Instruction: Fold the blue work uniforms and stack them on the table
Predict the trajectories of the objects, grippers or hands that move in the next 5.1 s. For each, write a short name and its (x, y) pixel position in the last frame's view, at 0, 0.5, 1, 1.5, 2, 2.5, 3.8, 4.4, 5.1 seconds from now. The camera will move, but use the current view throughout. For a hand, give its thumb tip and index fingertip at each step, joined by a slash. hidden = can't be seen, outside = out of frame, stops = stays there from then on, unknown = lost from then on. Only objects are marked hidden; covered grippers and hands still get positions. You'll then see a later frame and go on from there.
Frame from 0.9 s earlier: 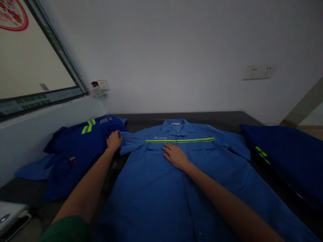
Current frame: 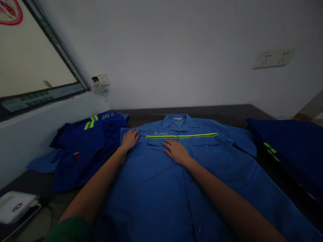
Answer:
light blue short-sleeved work shirt: (184, 173) (186, 178) (186, 189) (187, 195) (187, 195) (187, 191) (190, 203) (192, 214) (193, 214)
left hand: (138, 136)/(138, 131) (121, 162)/(126, 158) outside outside outside outside outside outside outside
right hand: (165, 150)/(163, 143) (166, 148)/(164, 143) outside outside outside outside outside outside outside

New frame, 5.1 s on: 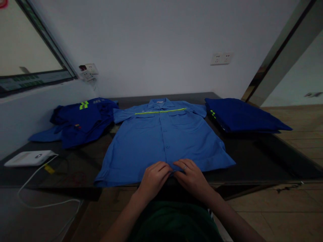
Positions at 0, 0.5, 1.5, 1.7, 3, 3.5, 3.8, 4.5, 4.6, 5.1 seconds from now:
left hand: (170, 172)/(173, 172) (168, 175)/(171, 177) (169, 175)/(168, 178) (170, 177)/(169, 178) (166, 180)/(175, 174) (166, 184)/(179, 175) (167, 184)/(177, 176) (164, 173)/(169, 171) (164, 176)/(170, 174) (168, 181)/(174, 177)
right hand: (176, 173)/(174, 175) (184, 176)/(179, 177) (237, 167)/(228, 158) (237, 170)/(228, 161) (219, 158)/(214, 149) (218, 164)/(214, 152) (242, 157)/(237, 149) (235, 169)/(228, 157) (236, 169)/(228, 159) (236, 170)/(231, 161)

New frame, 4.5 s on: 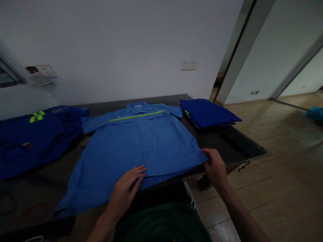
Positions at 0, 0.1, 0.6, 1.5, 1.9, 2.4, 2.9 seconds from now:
left hand: (143, 180)/(148, 176) (143, 183)/(149, 179) (148, 187)/(154, 181) (145, 187)/(154, 180) (145, 187)/(153, 181) (142, 185)/(149, 182) (142, 136)/(140, 133)
right hand: (206, 160)/(200, 151) (207, 160)/(200, 153) (207, 161)/(204, 153) (201, 154)/(201, 155) (200, 156)/(202, 156) (199, 155)/(195, 149) (192, 136)/(190, 135)

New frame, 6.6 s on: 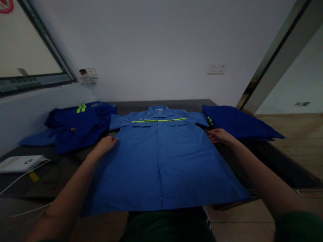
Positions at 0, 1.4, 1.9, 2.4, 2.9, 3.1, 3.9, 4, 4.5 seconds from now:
light blue short-sleeved work shirt: (158, 149) (159, 152) (159, 150) (159, 146) (157, 145) (157, 145) (172, 146) stops
left hand: (117, 139)/(115, 142) (130, 129)/(132, 125) (114, 123)/(112, 123) (117, 120)/(116, 120) (120, 108)/(117, 107) (127, 105)/(125, 103) (160, 108)/(158, 106) (160, 110)/(159, 107) (164, 114)/(165, 112)
right hand: (209, 133)/(207, 134) (194, 126)/(194, 126) (152, 138)/(150, 139) (101, 167)/(100, 169) (96, 173)/(95, 178) (110, 165)/(108, 168) (153, 186)/(151, 185) (156, 185)/(154, 185) (161, 187)/(156, 186)

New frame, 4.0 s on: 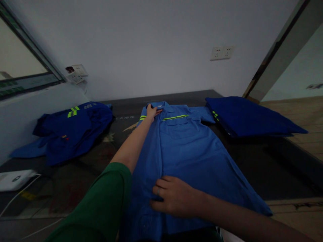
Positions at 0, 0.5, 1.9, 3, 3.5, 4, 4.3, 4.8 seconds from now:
light blue short-sleeved work shirt: (175, 151) (175, 150) (167, 141) (170, 142) (171, 143) stops
left hand: (158, 108)/(156, 105) (163, 113)/(164, 110) unknown
right hand: (156, 207)/(155, 206) (162, 208)/(156, 204) (165, 145)/(161, 147) (166, 113)/(166, 110) (169, 107)/(169, 110) (165, 117)/(164, 107) (169, 117)/(167, 114) (168, 121)/(165, 115)

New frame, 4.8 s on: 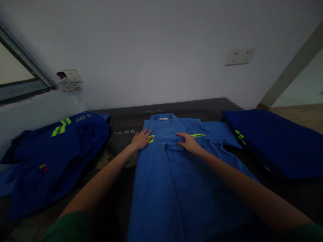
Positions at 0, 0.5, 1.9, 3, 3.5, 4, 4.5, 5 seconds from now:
left hand: (152, 136)/(151, 131) (152, 126)/(148, 122) (163, 148)/(165, 146) (164, 147)/(164, 146) (166, 149)/(164, 145) (166, 147)/(167, 144) (166, 146)/(166, 146) (165, 148)/(166, 147)
right hand: (179, 143)/(175, 134) (176, 144)/(173, 134) (166, 145)/(164, 144) (168, 146)/(167, 145) (173, 145)/(169, 144) (177, 152)/(176, 150) (177, 152)/(176, 154) (176, 143)/(175, 142)

